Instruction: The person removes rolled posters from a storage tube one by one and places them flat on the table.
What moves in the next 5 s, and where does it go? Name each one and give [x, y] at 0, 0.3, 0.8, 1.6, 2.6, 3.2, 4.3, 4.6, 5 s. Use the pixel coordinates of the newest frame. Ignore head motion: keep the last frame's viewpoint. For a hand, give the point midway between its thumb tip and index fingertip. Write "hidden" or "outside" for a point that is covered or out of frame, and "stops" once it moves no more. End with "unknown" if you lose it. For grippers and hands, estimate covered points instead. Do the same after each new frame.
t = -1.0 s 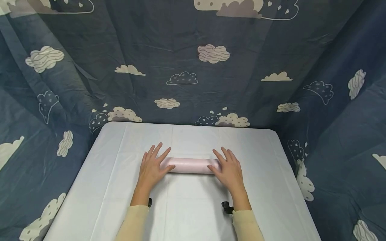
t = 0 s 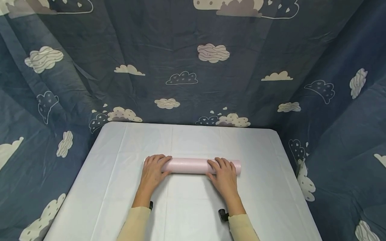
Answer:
pink storage tube: [192, 166] [192, 167] [193, 166] [193, 163] [192, 161] [196, 161] [206, 159] [207, 159] [210, 159]
left hand: [177, 164] [177, 164] [178, 164] [179, 165] [180, 164] [183, 165] [193, 163] [194, 162] [197, 161]
right hand: [213, 166] [214, 166] [214, 164] [214, 159] [213, 156] [212, 155] [204, 160] [203, 161] [202, 163]

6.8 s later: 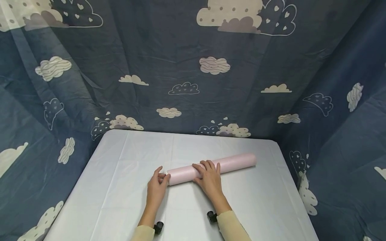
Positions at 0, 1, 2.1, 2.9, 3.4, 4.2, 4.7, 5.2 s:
pink storage tube: [213, 168] [213, 168] [217, 168] [223, 167] [225, 167] [228, 167] [231, 166] [234, 166]
white rolled poster: hidden hidden [169, 179] [172, 178] [173, 178] [174, 177] stops
right hand: [198, 171] [199, 171] [203, 170] [209, 169] [211, 169] [214, 169] [217, 168] [220, 168]

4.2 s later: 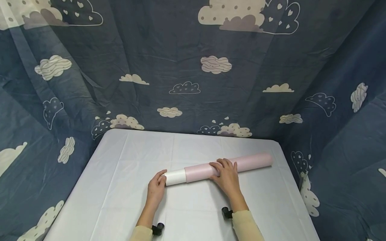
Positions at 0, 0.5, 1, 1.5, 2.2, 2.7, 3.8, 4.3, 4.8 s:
pink storage tube: [229, 167] [232, 167] [235, 167] [238, 166] [241, 166] hidden [244, 166] stops
left hand: [172, 172] [172, 172] [172, 172] [172, 172] [169, 172] [168, 172] [162, 173] [159, 173] [156, 174]
right hand: [215, 169] [218, 169] [221, 168] [224, 168] [228, 167] unknown

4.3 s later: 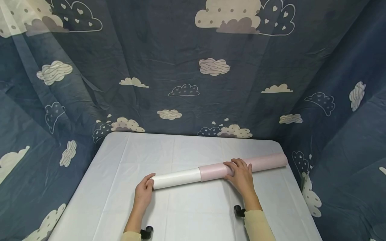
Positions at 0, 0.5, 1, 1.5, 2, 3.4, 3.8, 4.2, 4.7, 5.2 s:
white rolled poster: [176, 179] [175, 179] [174, 179] [173, 180] [172, 180] [168, 181] [166, 181] [165, 181] stops
left hand: [160, 175] [156, 176] [154, 176] [153, 177] [151, 177] [142, 179] [139, 179] [137, 180] [135, 180] [132, 180]

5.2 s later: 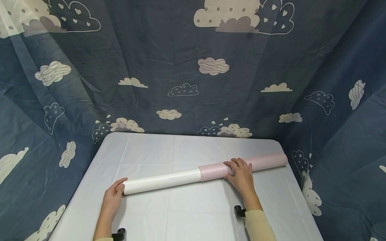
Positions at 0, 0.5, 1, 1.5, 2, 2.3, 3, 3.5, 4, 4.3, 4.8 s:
pink storage tube: [244, 166] [244, 166] [244, 166] [244, 166] [244, 166] [246, 166] [248, 166] [248, 170] [247, 175] [247, 177] [247, 178]
white rolled poster: [162, 181] [161, 181] [159, 182] [158, 182] [158, 182] [157, 181] [154, 183] stops
left hand: [132, 180] [130, 180] [125, 181] [125, 180] [123, 180] [119, 180] [115, 181] stops

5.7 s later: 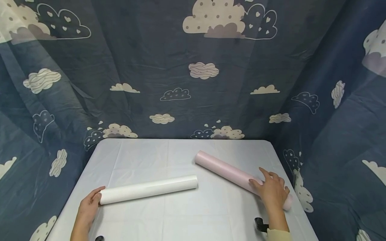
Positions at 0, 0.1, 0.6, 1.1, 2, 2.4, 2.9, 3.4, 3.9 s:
pink storage tube: [241, 179] [241, 179] [240, 179] [240, 179] [230, 166] [225, 162] [218, 157] [209, 154] [201, 152]
right hand: [260, 174] [263, 175] [271, 185] [270, 186] [260, 172] [254, 165] [246, 160] [237, 154] [229, 151]

